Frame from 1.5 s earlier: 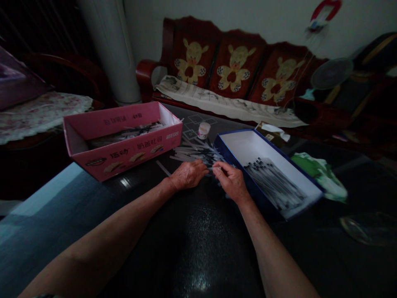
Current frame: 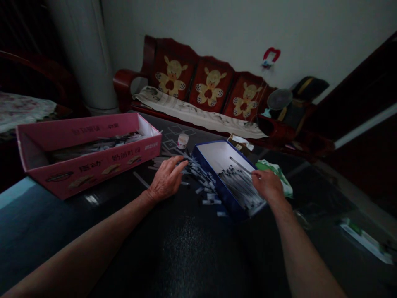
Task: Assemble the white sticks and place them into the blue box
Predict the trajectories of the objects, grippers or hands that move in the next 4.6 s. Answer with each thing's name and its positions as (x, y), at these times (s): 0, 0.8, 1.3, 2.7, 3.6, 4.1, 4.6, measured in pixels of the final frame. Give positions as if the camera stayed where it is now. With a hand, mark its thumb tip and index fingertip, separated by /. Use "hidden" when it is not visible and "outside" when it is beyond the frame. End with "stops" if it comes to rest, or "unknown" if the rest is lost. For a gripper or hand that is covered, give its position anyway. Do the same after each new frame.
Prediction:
left hand: (179, 173)/(188, 161) (178, 173)/(187, 162) (178, 172)/(187, 162) (157, 154)/(160, 146) (174, 159)/(176, 154) (182, 173)/(185, 169) (182, 174)/(184, 170)
right hand: (252, 175)/(250, 174) (229, 162)/(228, 167) (232, 165)/(231, 169) (154, 194)/(156, 192) (195, 173)/(193, 171) (199, 171)/(200, 173) (195, 166)/(195, 162)

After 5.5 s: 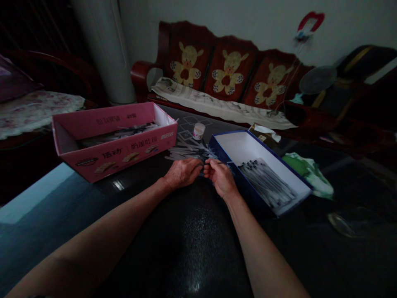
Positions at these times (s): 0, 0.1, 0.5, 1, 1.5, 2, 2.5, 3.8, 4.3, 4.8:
left hand: (200, 167)/(201, 165) (201, 168)/(203, 166) (200, 167)/(199, 167) (199, 165)/(205, 157) (196, 163)/(202, 158) (197, 165)/(202, 158) (199, 164)/(202, 161) (199, 165)/(199, 165) stops
right hand: (210, 160)/(206, 162) (209, 160)/(205, 161) (209, 158)/(207, 156) (220, 155)/(220, 156) (209, 168)/(201, 166) (207, 169)/(202, 166) (205, 161)/(205, 158) (202, 164)/(200, 160) (203, 165)/(201, 162) (202, 165)/(201, 167)

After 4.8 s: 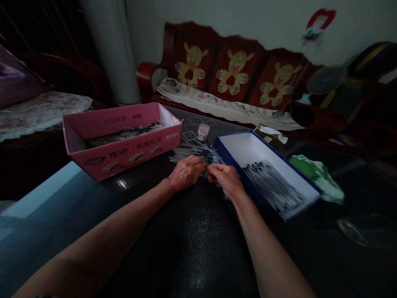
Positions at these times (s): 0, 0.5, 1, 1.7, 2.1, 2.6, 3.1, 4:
translucent white pen barrel: hidden (197, 158) (194, 154) (197, 156) (199, 160) (202, 159) (205, 162) (205, 164)
left hand: (204, 168)/(206, 166) (201, 159)/(200, 154) (197, 153)/(199, 151) (198, 157)/(200, 157) (200, 161)/(203, 161) (201, 162)/(203, 158) (204, 167)/(209, 159) (203, 168)/(204, 170)
right hand: (207, 166)/(205, 168) (209, 162)/(209, 165) (190, 173)/(186, 174) (221, 168)/(216, 165) (214, 169)/(213, 168) (216, 164)/(215, 157) (219, 158)/(221, 155) (213, 161)/(215, 159)

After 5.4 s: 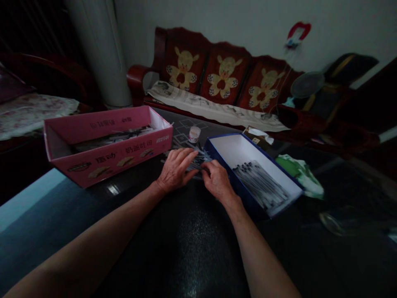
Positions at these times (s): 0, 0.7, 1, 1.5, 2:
translucent white pen barrel: (195, 178) (195, 178) (195, 178) (195, 178) (189, 161)
left hand: (196, 170)/(197, 153) (184, 160)/(188, 146) (178, 156)/(182, 145) (172, 150)/(175, 143) (186, 156)/(187, 155)
right hand: (204, 170)/(199, 167) (274, 182)/(270, 181) (262, 171)/(259, 168) (195, 178)/(194, 177) (195, 173)/(194, 172)

